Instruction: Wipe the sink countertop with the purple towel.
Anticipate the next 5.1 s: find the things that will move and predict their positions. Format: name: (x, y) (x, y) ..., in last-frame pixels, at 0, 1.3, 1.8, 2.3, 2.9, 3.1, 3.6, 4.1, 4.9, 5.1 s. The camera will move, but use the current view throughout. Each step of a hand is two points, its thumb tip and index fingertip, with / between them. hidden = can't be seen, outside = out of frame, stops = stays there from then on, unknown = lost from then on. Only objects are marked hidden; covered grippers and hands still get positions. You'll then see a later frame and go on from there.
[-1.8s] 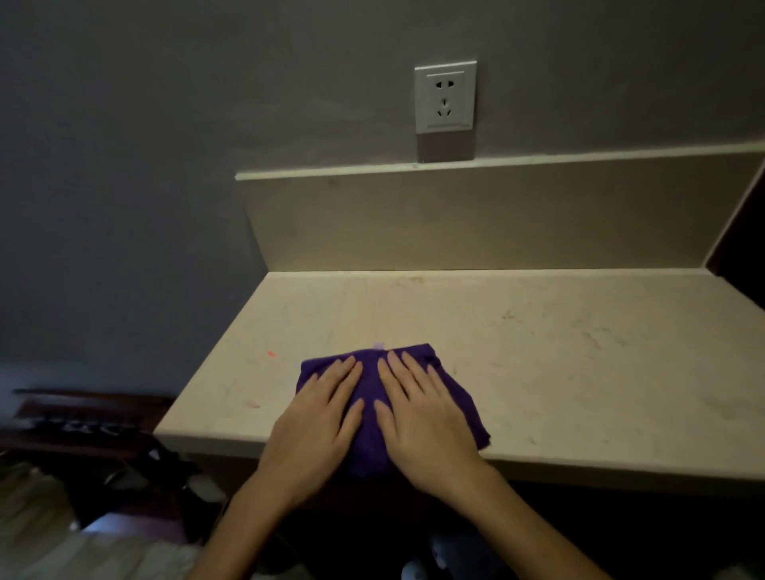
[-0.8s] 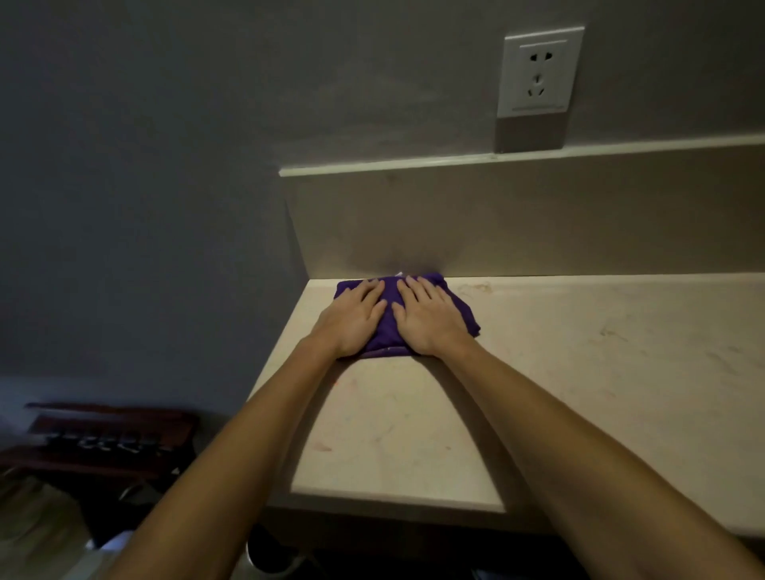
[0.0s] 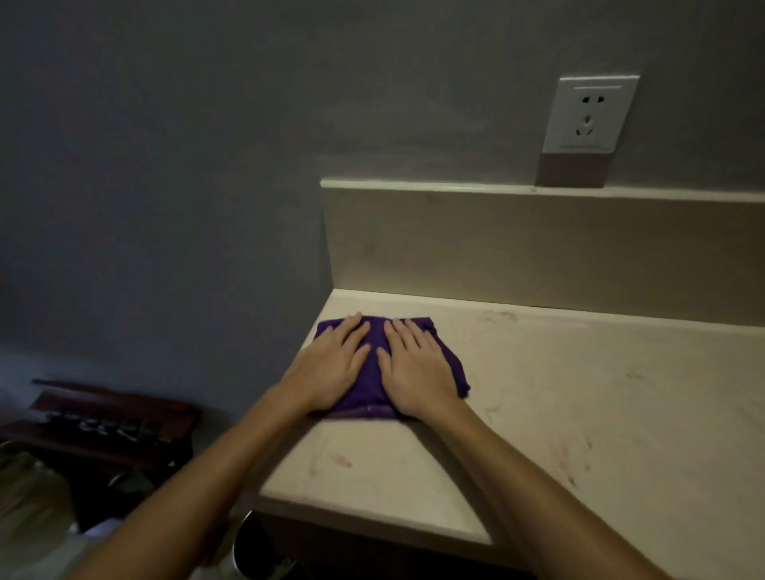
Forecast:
purple towel: (380, 367) (355, 364) (372, 360) (420, 474) (451, 359) (500, 465) (519, 413) (532, 369) (603, 370) (600, 354)
left hand: (368, 345)/(364, 323) (341, 339)/(342, 320) (362, 338)/(358, 317) (410, 443)/(403, 404) (443, 339)/(434, 316) (495, 442)/(479, 385) (511, 377)/(498, 348) (525, 346)/(512, 321) (609, 341)/(582, 328) (595, 332)/(584, 315)
right hand: (382, 346)/(390, 324) (355, 343)/(364, 321) (373, 345)/(380, 320) (421, 442)/(421, 394) (456, 342)/(464, 320) (504, 448)/(509, 396) (531, 380)/(526, 350) (546, 351)/(545, 326) (626, 348)/(617, 326) (623, 336)/(615, 317)

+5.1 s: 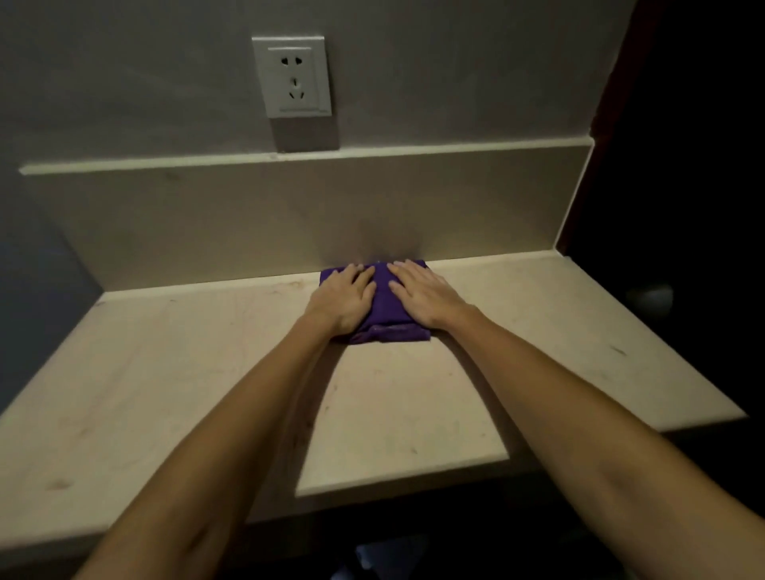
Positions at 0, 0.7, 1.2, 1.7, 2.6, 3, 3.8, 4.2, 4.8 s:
purple towel: (382, 303) (441, 393) (447, 295) (542, 423) (555, 346) (601, 386) (507, 298) (274, 313) (117, 355)
left hand: (371, 284)/(369, 270) (432, 358)/(427, 323) (442, 275)/(433, 265) (520, 409)/(512, 382) (555, 327)/(536, 299) (597, 361)/(578, 337) (494, 271)/(487, 261) (252, 291)/(258, 277) (92, 342)/(96, 320)
right hand: (392, 283)/(393, 267) (455, 360)/(449, 325) (461, 278)/(459, 263) (587, 406)/(551, 359) (589, 326)/(564, 301) (638, 350)/(603, 320) (513, 276)/(518, 258) (273, 294)/(288, 274) (114, 334)/(132, 307)

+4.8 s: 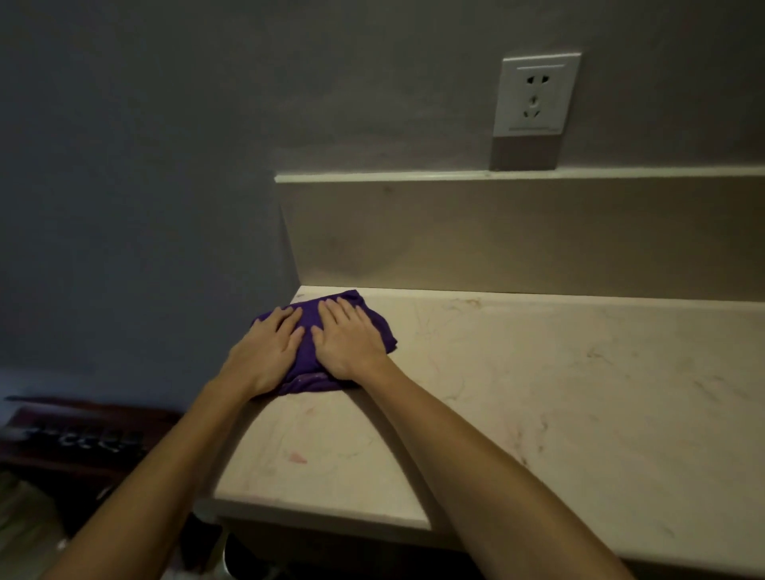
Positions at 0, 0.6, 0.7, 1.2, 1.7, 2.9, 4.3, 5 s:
purple towel: (311, 343) (512, 347) (578, 351) outside outside (334, 435) outside outside
left hand: (297, 328)/(296, 309) (494, 327)/(481, 305) (560, 327)/(543, 304) outside outside/(755, 360) (299, 444)/(283, 405) outside outside
right hand: (316, 325)/(325, 302) (515, 326)/(512, 303) (582, 329)/(576, 306) outside outside (341, 415)/(340, 373) outside outside

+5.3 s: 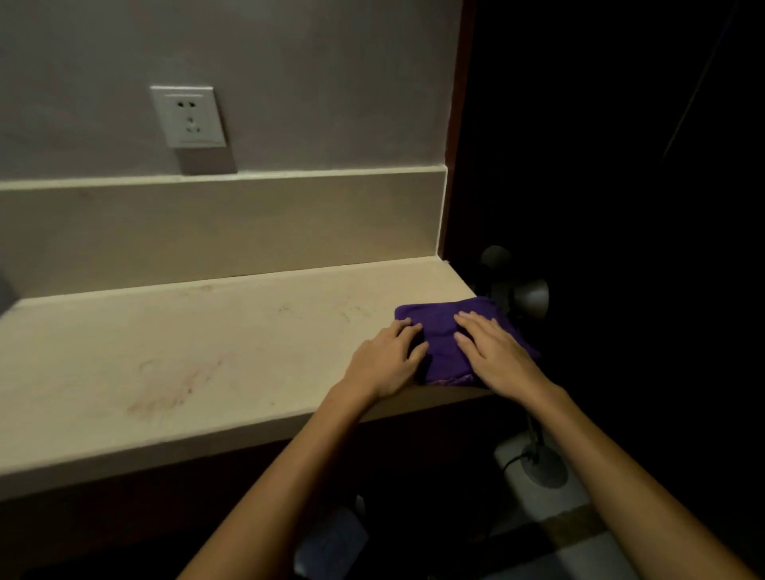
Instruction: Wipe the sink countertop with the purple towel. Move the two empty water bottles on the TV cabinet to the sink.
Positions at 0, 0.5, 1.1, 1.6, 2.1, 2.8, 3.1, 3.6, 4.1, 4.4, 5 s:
purple towel: (448, 343) (386, 375) hidden hidden hidden hidden hidden hidden hidden hidden hidden
left hand: (427, 342)/(420, 322) outside unknown
right hand: (458, 334)/(458, 314) outside outside outside outside unknown

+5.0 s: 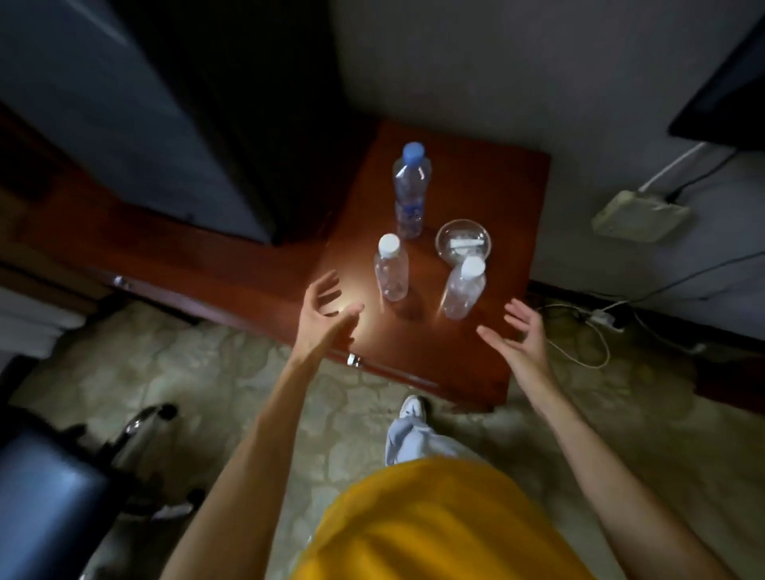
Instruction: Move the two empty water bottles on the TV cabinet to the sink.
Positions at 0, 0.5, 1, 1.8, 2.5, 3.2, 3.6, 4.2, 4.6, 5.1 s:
clear empty bottle with white cap: (391, 269) (396, 271) (467, 318) outside outside outside outside hidden hidden hidden
clear empty bottle with white cap: (464, 288) (471, 292) (540, 408) outside outside hidden hidden hidden hidden hidden
left hand: (366, 310)/(339, 281) (419, 280)/(407, 268) (496, 318)/(491, 303) outside outside unknown
right hand: (479, 332)/(510, 303) (445, 285)/(474, 273) (549, 371)/(581, 388) outside outside unknown

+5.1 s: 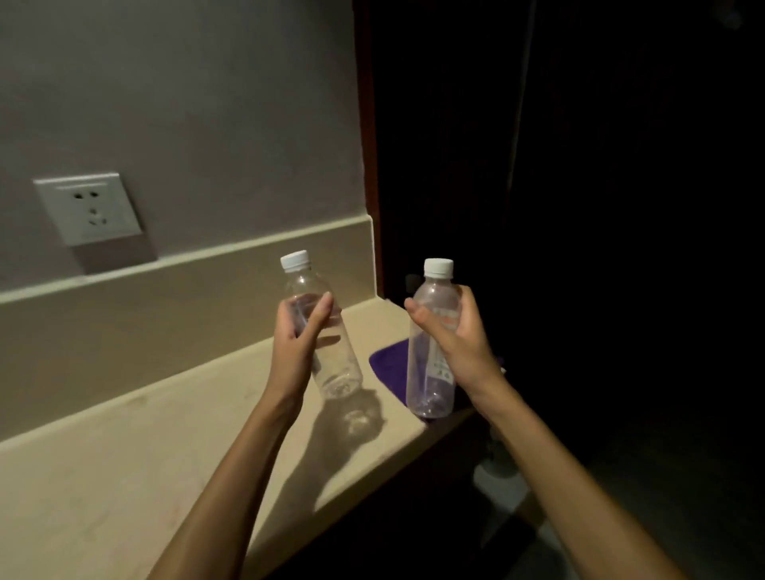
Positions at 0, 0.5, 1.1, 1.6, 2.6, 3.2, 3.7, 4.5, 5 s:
clear empty bottle with white cap: (320, 329) (337, 280) (342, 279) (349, 279) hidden hidden hidden hidden hidden
clear empty bottle with white cap: (433, 341) (385, 270) (375, 268) (375, 271) hidden hidden hidden hidden hidden
left hand: (329, 300)/(321, 294) (348, 262)/(318, 256) (360, 274)/(325, 265) (341, 275)/(301, 270) outside unknown
right hand: (408, 310)/(430, 289) (367, 248)/(385, 231) (360, 267)/(374, 244) (376, 263)/(392, 247) outside outside unknown

